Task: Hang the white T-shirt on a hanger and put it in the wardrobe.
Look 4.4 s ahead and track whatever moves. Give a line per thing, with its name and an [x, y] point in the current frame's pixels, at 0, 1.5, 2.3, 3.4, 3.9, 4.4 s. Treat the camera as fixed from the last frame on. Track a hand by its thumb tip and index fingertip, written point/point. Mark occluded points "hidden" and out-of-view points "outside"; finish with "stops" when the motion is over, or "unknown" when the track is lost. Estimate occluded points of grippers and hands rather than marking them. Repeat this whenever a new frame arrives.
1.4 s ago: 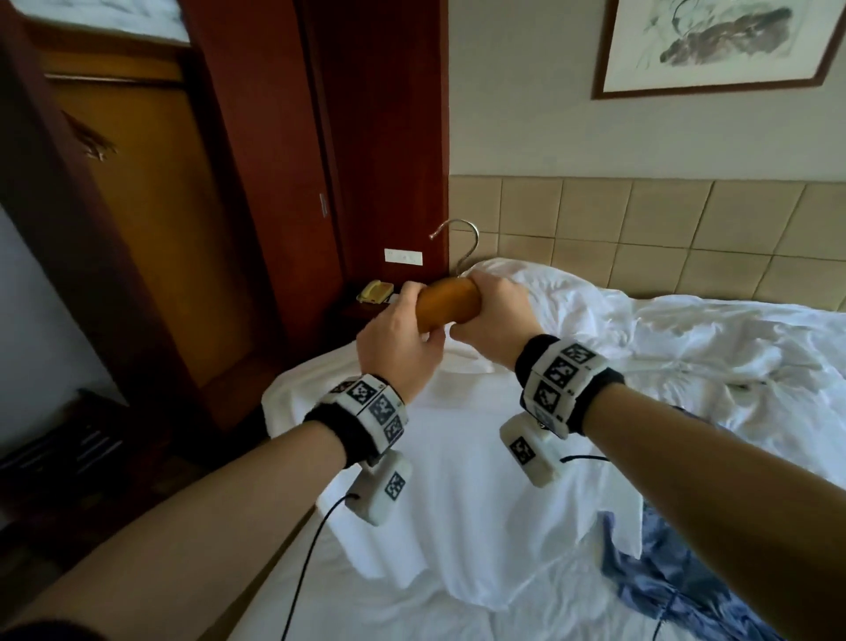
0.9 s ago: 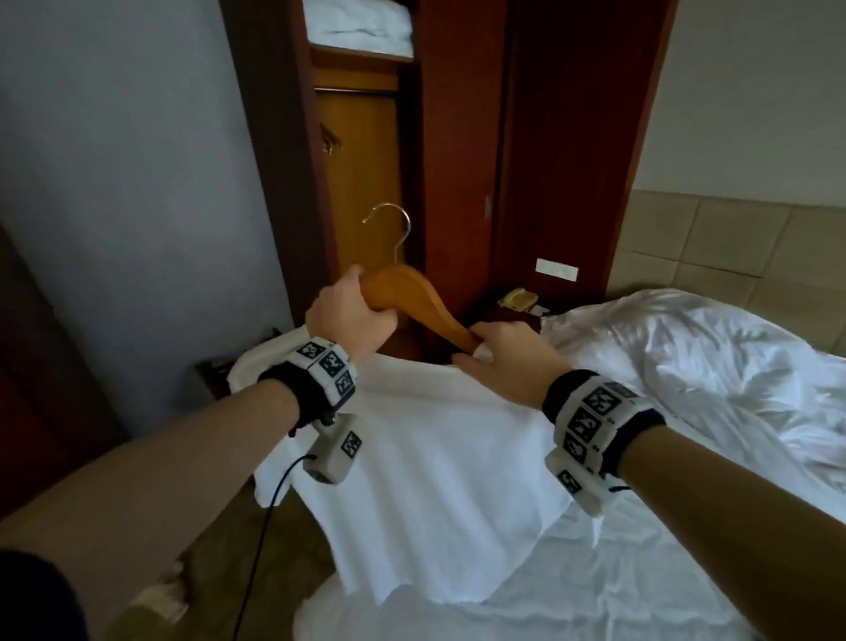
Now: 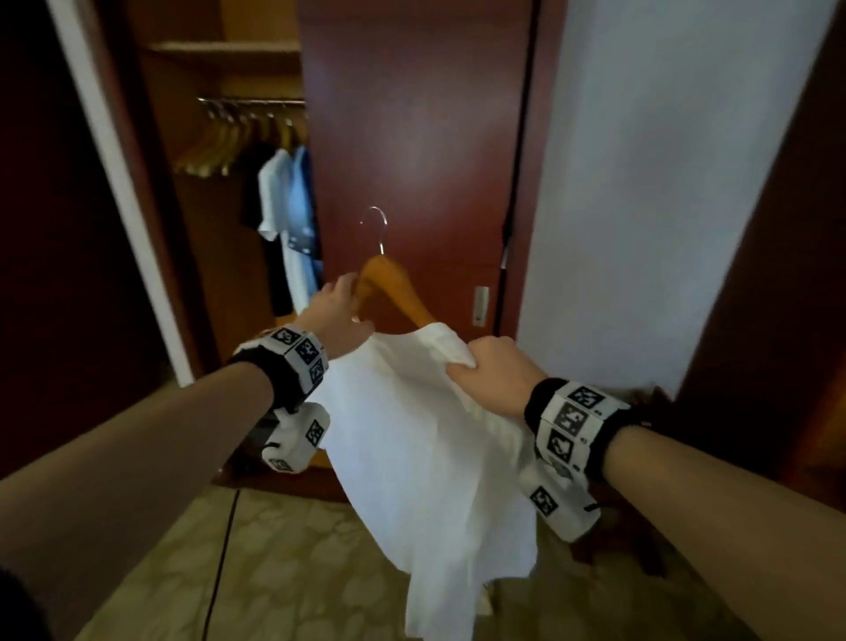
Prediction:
white T-shirt: [430, 463] [224, 233] [254, 187] [222, 193] stops
wooden hanger: [383, 278] [229, 164] [256, 123] [243, 131] stops
wooden hanger: hidden [228, 131] [228, 131] [216, 125] [204, 145] [208, 195]
left hand: [368, 324]/[353, 277] [214, 210]/[216, 190] [245, 158]/[244, 140] [237, 152]/[232, 136] [223, 191]/[215, 161] [234, 211]/[234, 194]
right hand: [451, 367]/[471, 387] [235, 187]/[248, 189] [254, 136]/[264, 142] [235, 137]/[245, 154] [228, 178]/[225, 185] [213, 230]/[222, 237]

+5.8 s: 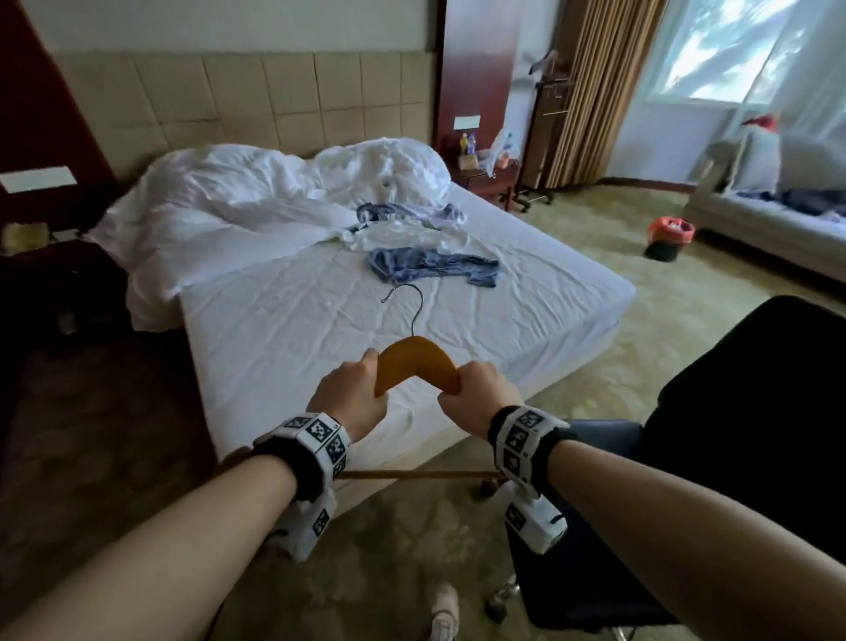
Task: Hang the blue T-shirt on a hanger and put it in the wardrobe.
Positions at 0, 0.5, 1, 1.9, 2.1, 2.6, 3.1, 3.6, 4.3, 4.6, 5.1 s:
wooden hanger: [416, 358] [465, 242] [479, 211] [486, 234] [481, 255] [474, 269] [471, 268] [466, 258] [465, 153] [445, 135] [442, 134]
blue printed T-shirt: [431, 266] [431, 266] [431, 266] [431, 266] [431, 266] [431, 266] [428, 263] [431, 251] [437, 201] [443, 193] [432, 193]
left hand: [380, 384]/[376, 371] [437, 262]/[434, 253] [459, 229]/[457, 222] [462, 246]/[471, 236] [450, 255]/[454, 248] [450, 273]/[457, 266] [445, 270]/[448, 270] [430, 259]/[437, 261] [440, 163]/[444, 166] [435, 137]/[438, 136] [419, 148]/[429, 149]
right hand: [450, 395]/[457, 403] [481, 275]/[488, 280] [493, 234]/[497, 237] [478, 240]/[484, 244] [474, 262]/[477, 267] [469, 275]/[474, 278] [468, 272]/[472, 279] [458, 265]/[463, 268] [456, 172]/[461, 165] [438, 158]/[444, 150] [445, 150]/[443, 147]

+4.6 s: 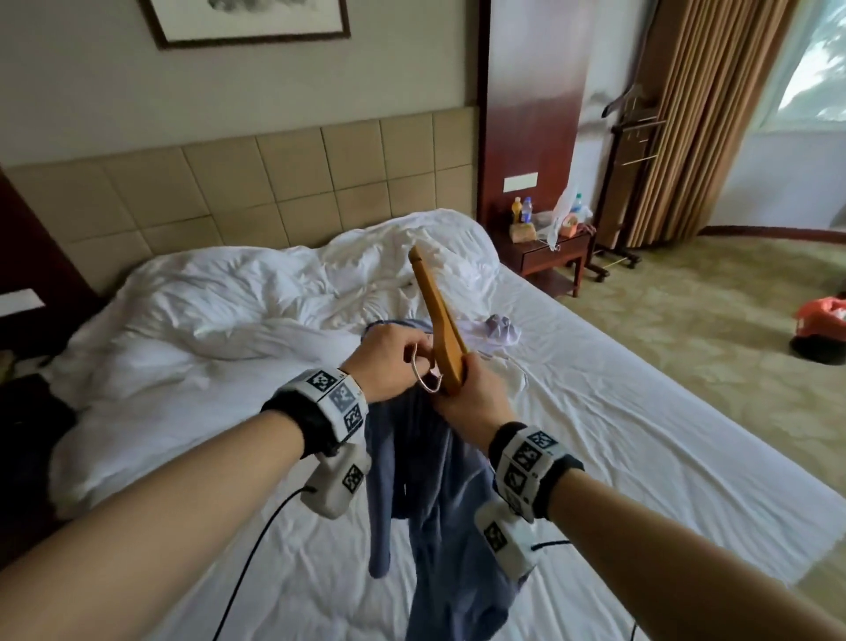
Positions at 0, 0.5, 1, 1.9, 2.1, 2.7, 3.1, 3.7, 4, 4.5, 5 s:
wooden hanger: [448, 354] [441, 351] [413, 366] [389, 354] [388, 362] [405, 308] [372, 255] [363, 363] [379, 372] [394, 407] [357, 361]
blue printed T-shirt: [443, 502] [416, 493] [382, 464] [326, 487] [328, 481] [322, 475] [314, 497] [333, 469] [343, 476] [347, 483] [374, 476]
left hand: [424, 360]/[430, 365] [383, 399]/[404, 408] [389, 359]/[403, 354] [238, 407]/[239, 411] [252, 394]/[256, 398] [273, 398]/[275, 401] [290, 413]/[289, 416] [262, 404]/[264, 405] [237, 401]/[236, 403] [218, 411]/[206, 424] [296, 403]/[298, 401]
right hand: [436, 395]/[449, 377] [455, 371]/[448, 368] [397, 410]/[399, 388] [392, 377]/[392, 376] [398, 389]/[396, 379] [392, 339]/[384, 331] [340, 290]/[335, 280] [344, 389]/[344, 371] [361, 356]/[369, 397] [387, 391]/[419, 423] [326, 343]/[350, 370]

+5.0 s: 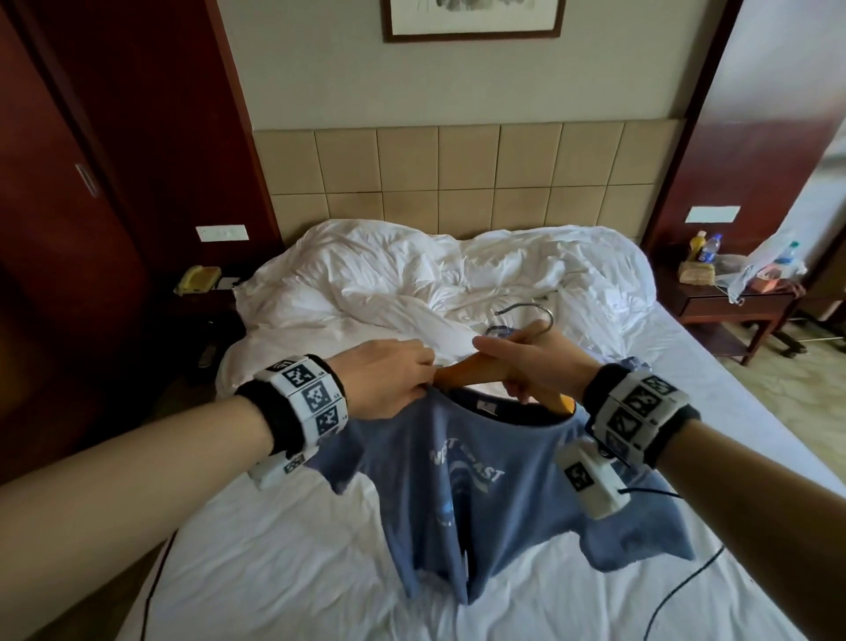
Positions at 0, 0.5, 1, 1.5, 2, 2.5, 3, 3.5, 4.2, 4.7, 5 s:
wooden hanger: [496, 366] [464, 297] [374, 248] [342, 253] [350, 248] [413, 274] [423, 262] [438, 256] [449, 260] [375, 273] [269, 297]
blue printed T-shirt: [476, 482] [458, 467] [394, 423] [378, 426] [388, 426] [401, 444] [427, 438] [418, 438] [426, 439] [374, 458] [292, 487]
left hand: [427, 386]/[428, 385] [445, 315]/[428, 316] [363, 276]/[336, 288] [339, 284]/[308, 302] [348, 285]/[323, 297] [391, 304]/[371, 313] [340, 362]/[328, 325] [286, 436]/[268, 419] [225, 445]/[204, 445] [215, 334]/[235, 310] [263, 331]/[241, 306]
right hand: [472, 340]/[486, 372] [428, 245]/[445, 297] [507, 355]/[532, 348] [542, 412]/[573, 414] [534, 423]/[545, 378] [413, 310]/[434, 302] [428, 295]/[448, 292] [440, 292]/[456, 289] [453, 295]/[476, 298] [385, 308]/[406, 306] [285, 330]/[305, 322]

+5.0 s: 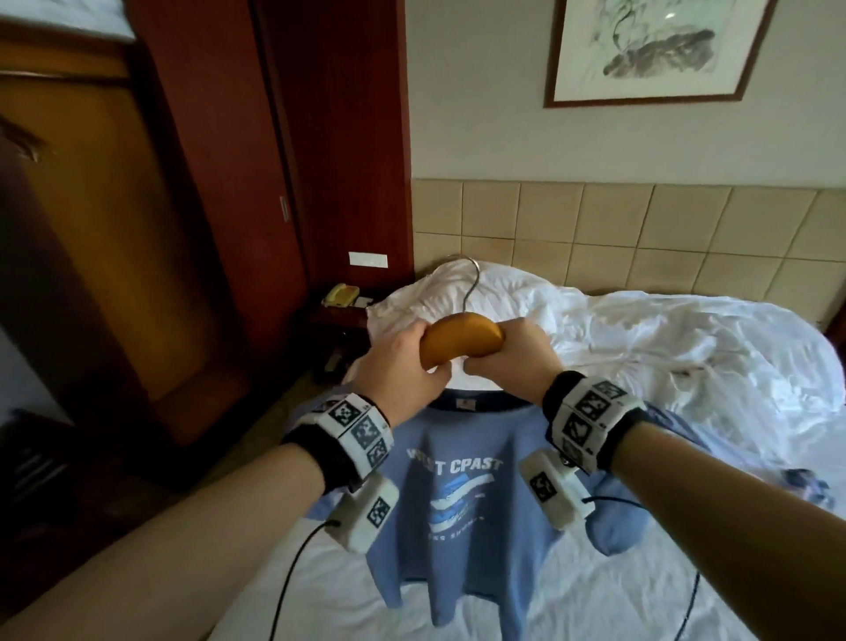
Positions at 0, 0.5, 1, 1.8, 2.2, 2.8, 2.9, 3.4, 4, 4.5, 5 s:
wooden hanger: [461, 336] [208, 366] outside hidden hidden hidden hidden hidden hidden hidden hidden
blue printed T-shirt: [456, 502] [276, 555] outside hidden hidden hidden hidden hidden hidden hidden hidden
left hand: [452, 362]/[436, 338] [189, 402]/[177, 388] outside unknown
right hand: [468, 365]/[491, 363] [263, 422]/[286, 413] outside unknown

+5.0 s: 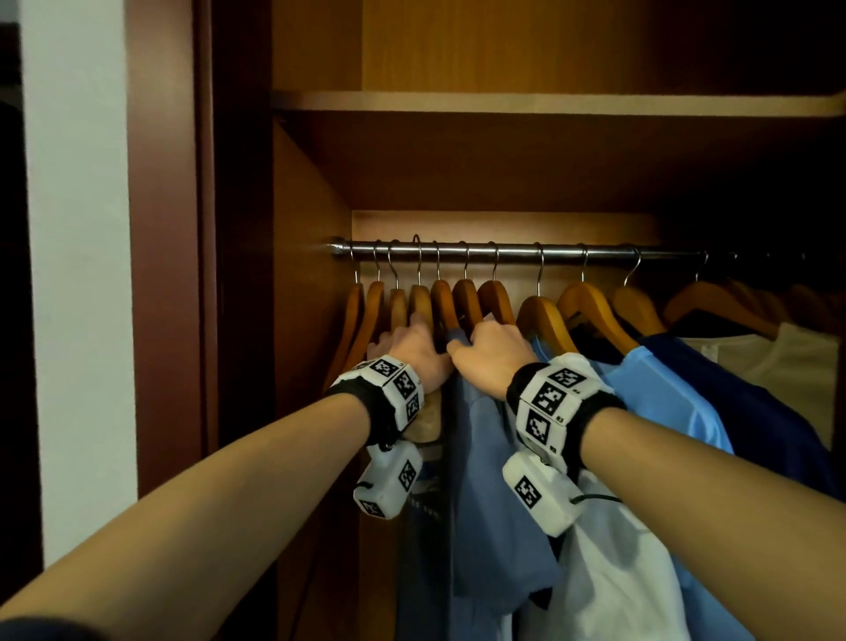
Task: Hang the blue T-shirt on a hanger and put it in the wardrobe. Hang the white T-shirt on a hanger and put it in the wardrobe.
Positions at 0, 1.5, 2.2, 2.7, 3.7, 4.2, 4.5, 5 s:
left hand: [454, 350]/[425, 328] outside unknown

